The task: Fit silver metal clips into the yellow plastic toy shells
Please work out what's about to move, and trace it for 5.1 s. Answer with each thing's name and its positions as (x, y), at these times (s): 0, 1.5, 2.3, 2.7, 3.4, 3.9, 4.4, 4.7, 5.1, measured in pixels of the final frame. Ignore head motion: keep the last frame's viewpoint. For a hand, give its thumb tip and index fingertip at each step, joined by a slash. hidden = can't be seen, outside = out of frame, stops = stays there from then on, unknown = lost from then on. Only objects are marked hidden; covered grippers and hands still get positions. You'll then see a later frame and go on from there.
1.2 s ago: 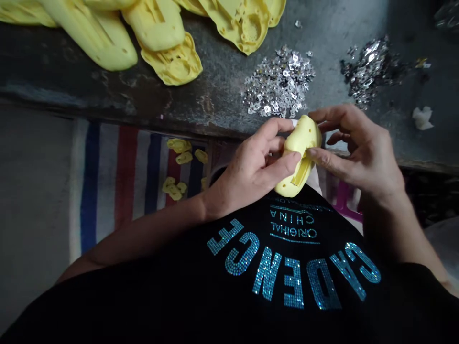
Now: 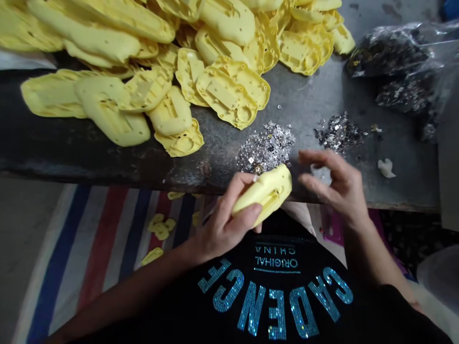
yellow plastic toy shell: (264, 195) (255, 193) (251, 193) (248, 193) (262, 195) (278, 205) (278, 213) (275, 211) (289, 202)
small silver metal clip: hidden hidden hidden (303, 163) (315, 181) (301, 207) (292, 207) hidden hidden
left hand: (262, 207)/(261, 188) (249, 191)/(247, 181) (241, 192)/(242, 184) (238, 194)/(239, 182) (256, 192)/(256, 184) (277, 199)/(274, 196) (282, 206)/(277, 202) (278, 202)/(271, 202) (302, 226)/(288, 209)
right hand: (297, 173)/(295, 156) (326, 157)/(319, 155) (302, 167)/(298, 168) (310, 167)/(303, 164) (314, 181)/(316, 182) (305, 211)/(302, 213) (296, 216)/(293, 221) (306, 220)/(290, 221) (294, 210)/(300, 172)

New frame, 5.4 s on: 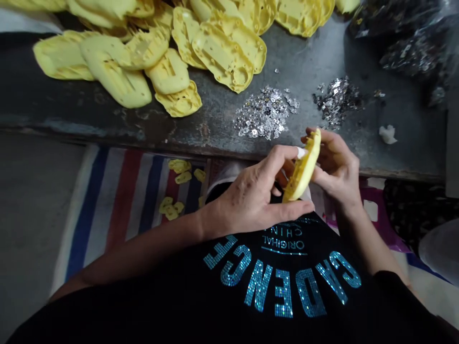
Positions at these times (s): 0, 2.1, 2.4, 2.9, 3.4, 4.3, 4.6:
yellow plastic toy shell: (222, 56) hidden (251, 146) (269, 156) (270, 155) (271, 156) (275, 159)
small silver metal clip: hidden (319, 128) (313, 133) (314, 139) (299, 153) (291, 150) (294, 155)
right hand: (298, 169)/(307, 134) (333, 125)/(330, 126) (316, 131)/(317, 135) (312, 145)/(312, 147) (302, 161)/(298, 162) (307, 161)/(299, 153) (299, 157)/(305, 145)

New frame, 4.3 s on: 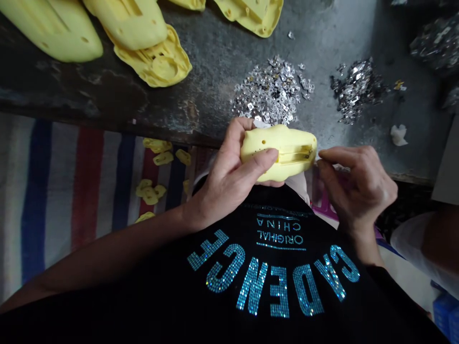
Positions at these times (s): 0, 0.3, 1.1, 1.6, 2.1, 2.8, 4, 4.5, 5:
yellow plastic toy shell: (278, 153) (284, 157) (292, 159) (301, 171) (308, 169) (303, 169) (329, 214) (331, 217) (305, 137)
small silver metal clip: (308, 151) (310, 157) (324, 159) hidden hidden (324, 166) hidden hidden hidden
left hand: (279, 153)/(263, 134) (288, 168)/(271, 141) (292, 173)/(280, 141) (303, 197)/(313, 162) (299, 210)/(303, 154) (306, 200)/(294, 153) (296, 275)/(347, 174) (298, 277)/(362, 184) (302, 163)/(293, 146)
right hand: (320, 163)/(316, 154) (312, 159)/(320, 143) (325, 163)/(326, 144) (315, 167)/(324, 150) (323, 168)/(328, 149) (320, 175)/(321, 148) (341, 191)/(356, 167) (350, 201)/(368, 171) (309, 186)/(320, 156)

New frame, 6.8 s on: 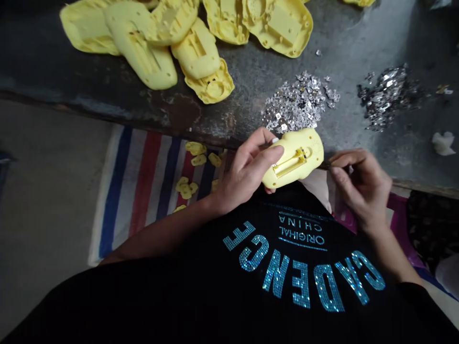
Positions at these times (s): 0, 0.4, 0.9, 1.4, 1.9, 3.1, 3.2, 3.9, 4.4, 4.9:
yellow plastic toy shell: (293, 159) (295, 167) (297, 172) (296, 170) (298, 170) (323, 165) (324, 166) (346, 191) (310, 170) (297, 152)
small silver metal clip: (329, 164) (311, 162) (311, 165) (307, 163) (310, 163) hidden hidden hidden hidden hidden
left hand: (286, 146)/(279, 153) (295, 154)/(286, 161) (305, 159)/(289, 165) (301, 154)/(287, 160) (300, 152)/(287, 160) (339, 185)/(318, 169) (339, 185)/(318, 169) (326, 243)/(362, 191) (286, 215)/(316, 129) (275, 188)/(297, 123)
right hand: (328, 167)/(329, 168) (314, 163)/(316, 160) (307, 172)/(324, 161) (314, 168)/(328, 163) (321, 177)/(306, 171) (326, 168)/(334, 143) (325, 169)/(334, 145) (347, 188)/(377, 154) (317, 164)/(326, 133) (369, 86)/(366, 79)

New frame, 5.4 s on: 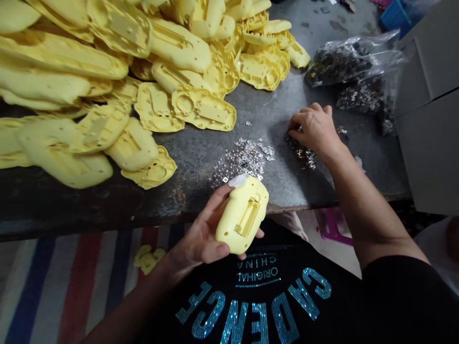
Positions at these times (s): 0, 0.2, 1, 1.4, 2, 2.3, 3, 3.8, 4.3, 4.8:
yellow plastic toy shell: (242, 214) (239, 216) (245, 225) (235, 225) (225, 226) (216, 231) (197, 237) (206, 235) (216, 231) (240, 225)
left hand: (229, 256)/(235, 185) (228, 254)/(234, 186) (230, 269)/(238, 193) (211, 267)/(227, 194) (211, 275)/(221, 192) (197, 280)/(209, 196) (177, 290)/(194, 198) (183, 287)/(199, 200) (186, 288)/(212, 198) (223, 267)/(238, 193)
right hand: (291, 130)/(290, 133) (286, 143)/(282, 144) (294, 181)/(293, 181) (296, 183)/(291, 181) (302, 164)/(301, 162) (262, 175)/(254, 163) (256, 159)/(254, 159) (246, 163)/(242, 161) (255, 162)/(255, 165) (305, 180)/(300, 177)

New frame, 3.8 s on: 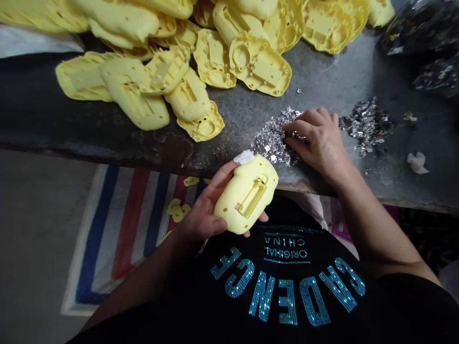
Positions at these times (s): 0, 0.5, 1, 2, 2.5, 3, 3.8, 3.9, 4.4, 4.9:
yellow plastic toy shell: (247, 194) (262, 190) (287, 191) (289, 190) (300, 189) (291, 188) (286, 189) (291, 189) (296, 189) (297, 193)
left hand: (228, 232)/(242, 161) (238, 231)/(258, 160) (272, 223)/(285, 160) (273, 222)/(283, 161) (287, 220)/(295, 165) (277, 219)/(285, 161) (265, 218)/(281, 160) (267, 222)/(285, 161) (282, 220)/(290, 165) (275, 229)/(294, 163)
right hand: (288, 136)/(283, 133) (300, 135)/(298, 139) (351, 165)/(345, 162) (371, 147)/(370, 139) (380, 149)/(375, 148) (350, 150)/(348, 145) (356, 159)/(353, 160) (362, 153)/(358, 151) (357, 149)/(354, 151) (339, 170)/(334, 170)

